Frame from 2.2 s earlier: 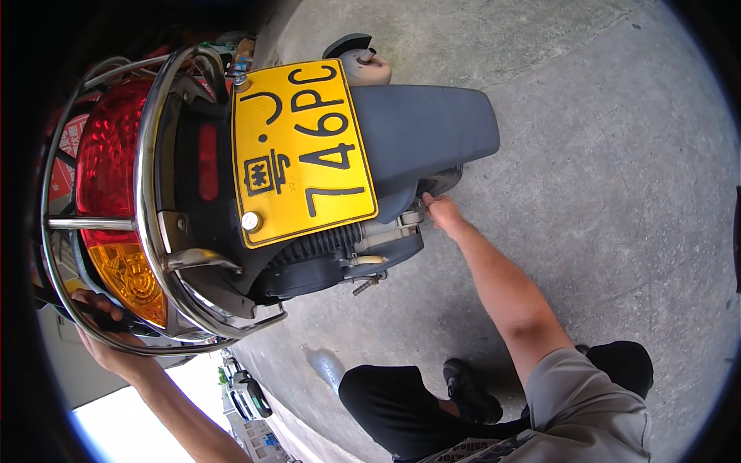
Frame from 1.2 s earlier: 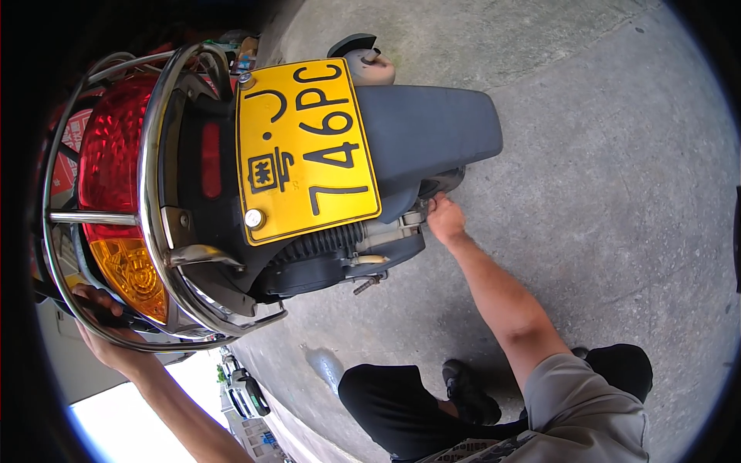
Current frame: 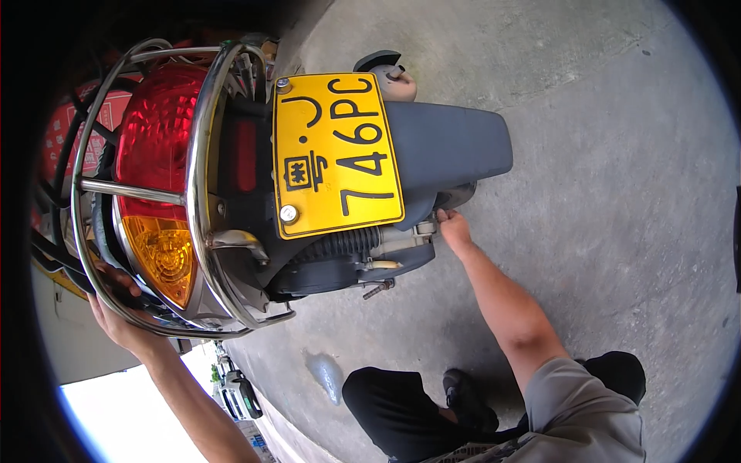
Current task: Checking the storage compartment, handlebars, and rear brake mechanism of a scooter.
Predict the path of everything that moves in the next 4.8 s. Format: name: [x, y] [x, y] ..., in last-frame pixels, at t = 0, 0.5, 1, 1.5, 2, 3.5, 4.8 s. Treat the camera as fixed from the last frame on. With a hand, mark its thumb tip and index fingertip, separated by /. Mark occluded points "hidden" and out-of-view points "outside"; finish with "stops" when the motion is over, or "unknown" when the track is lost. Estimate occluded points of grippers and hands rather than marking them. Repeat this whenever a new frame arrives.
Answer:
scooter handlebar with dashboard and mirrors: hidden [147, 259] [147, 259] [147, 259] [153, 257] [159, 243] [157, 248]
left hand: [100, 280]/[101, 261] [131, 248]/[131, 251] [154, 263]/[141, 235] [211, 347]/[207, 332] [177, 278]/[182, 289] [165, 304]/[157, 301] [164, 306]/[157, 301]
right hand: [442, 210]/[445, 217] [503, 265]/[504, 267] [475, 370]/[481, 367] [134, 212]/[116, 162] [162, 204]/[154, 156] [146, 167]/[165, 114] [208, 231]/[213, 222]

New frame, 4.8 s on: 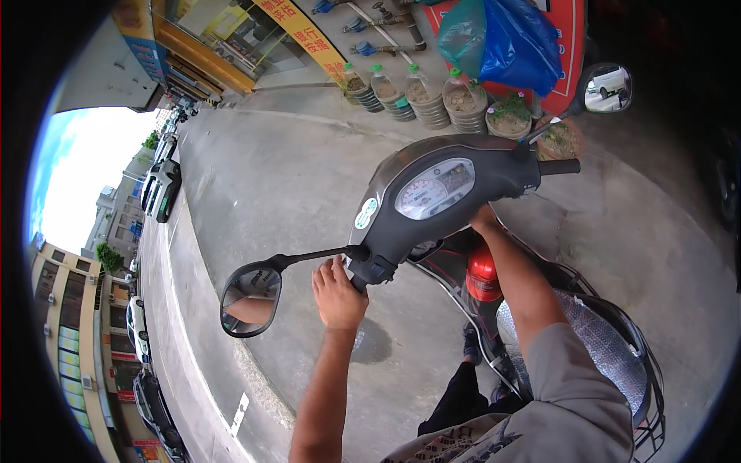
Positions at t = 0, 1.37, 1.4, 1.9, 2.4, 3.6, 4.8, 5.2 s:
scooter handlebar with dashboard and mirrors: [438, 193] [418, 204] [437, 194] [440, 194] stops
left hand: [358, 280]/[341, 255] [340, 296]/[323, 272] [356, 285]/[339, 259] [357, 284]/[341, 257] [359, 276]/[346, 250] [348, 272]/[338, 260] stops
right hand: [466, 207]/[470, 195] [446, 209]/[446, 215] [465, 200]/[466, 201] [459, 204]/[466, 185] [465, 201]/[470, 184] [532, 203]/[546, 154] stops

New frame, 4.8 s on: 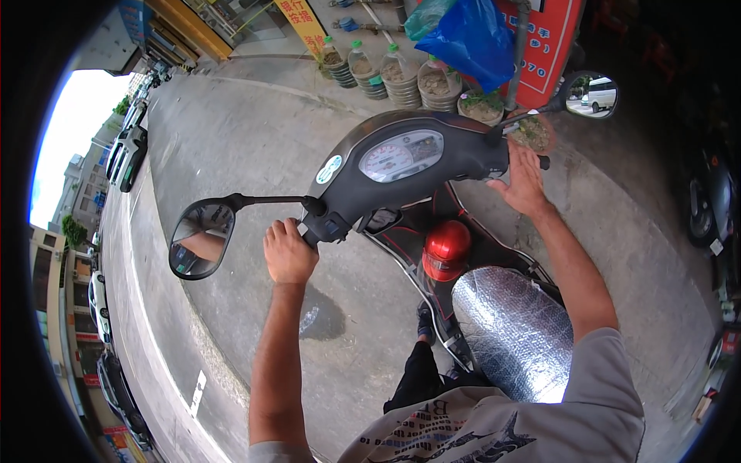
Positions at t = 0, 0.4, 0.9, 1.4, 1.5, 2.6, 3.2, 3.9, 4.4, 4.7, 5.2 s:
left hand: [305, 240]/[295, 225] [304, 239]/[295, 224] [305, 235]/[294, 214] [304, 238]/[295, 223] [306, 237]/[296, 222] [307, 242]/[297, 213] [307, 241]/[298, 213] [307, 240]/[299, 213] [309, 236]/[297, 209] [308, 238]/[294, 213] [305, 236]/[290, 211]
right hand: [494, 182]/[511, 138] [494, 181]/[511, 141] [495, 184]/[512, 139] [499, 183]/[512, 139] [501, 183]/[514, 139] [431, 175]/[429, 176] [432, 173]/[433, 176] [426, 179]/[433, 163] [448, 190]/[450, 186] [516, 189]/[523, 176] [494, 179]/[510, 139]

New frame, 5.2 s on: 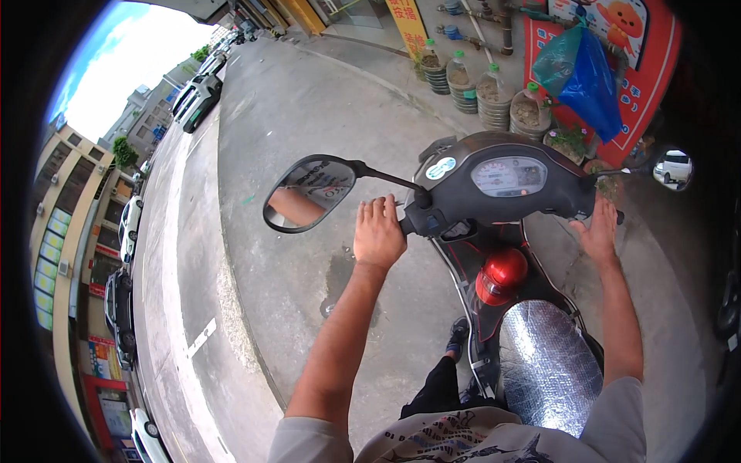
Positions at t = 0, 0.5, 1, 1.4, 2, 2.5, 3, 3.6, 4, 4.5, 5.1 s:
left hand: [397, 224]/[391, 196] [408, 223]/[402, 209] [410, 223]/[403, 213] [411, 222]/[404, 212] [410, 215]/[401, 196] [406, 219]/[400, 199] [400, 225]/[397, 212] [397, 230]/[397, 211] [400, 225]/[401, 195] stops
right hand: [577, 224]/[600, 191] [591, 215]/[608, 191] unknown

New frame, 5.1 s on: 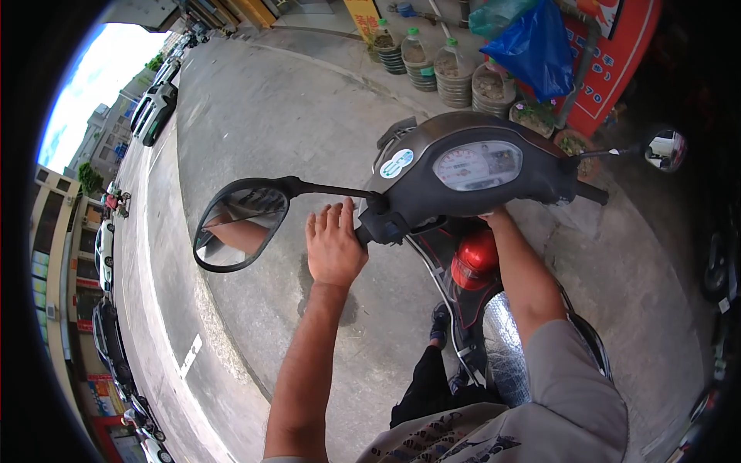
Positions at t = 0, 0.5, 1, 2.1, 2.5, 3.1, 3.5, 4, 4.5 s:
scooter handlebar with dashboard and mirrors: [478, 170] [488, 168] [462, 169] [457, 166] [454, 165] [458, 166] [475, 161] [462, 172] [466, 176]
left hand: [353, 233]/[348, 199] [360, 231]/[353, 196] [377, 279]/[362, 252] [393, 293]/[377, 273] [393, 292]/[376, 272] [388, 287]/[373, 268] [364, 250]/[356, 211] [346, 245]/[342, 205] [350, 245]/[347, 208]
right hand: [485, 181]/[476, 179] [497, 178]/[491, 175] [574, 180]/[583, 161] [542, 152]/[543, 105] unknown

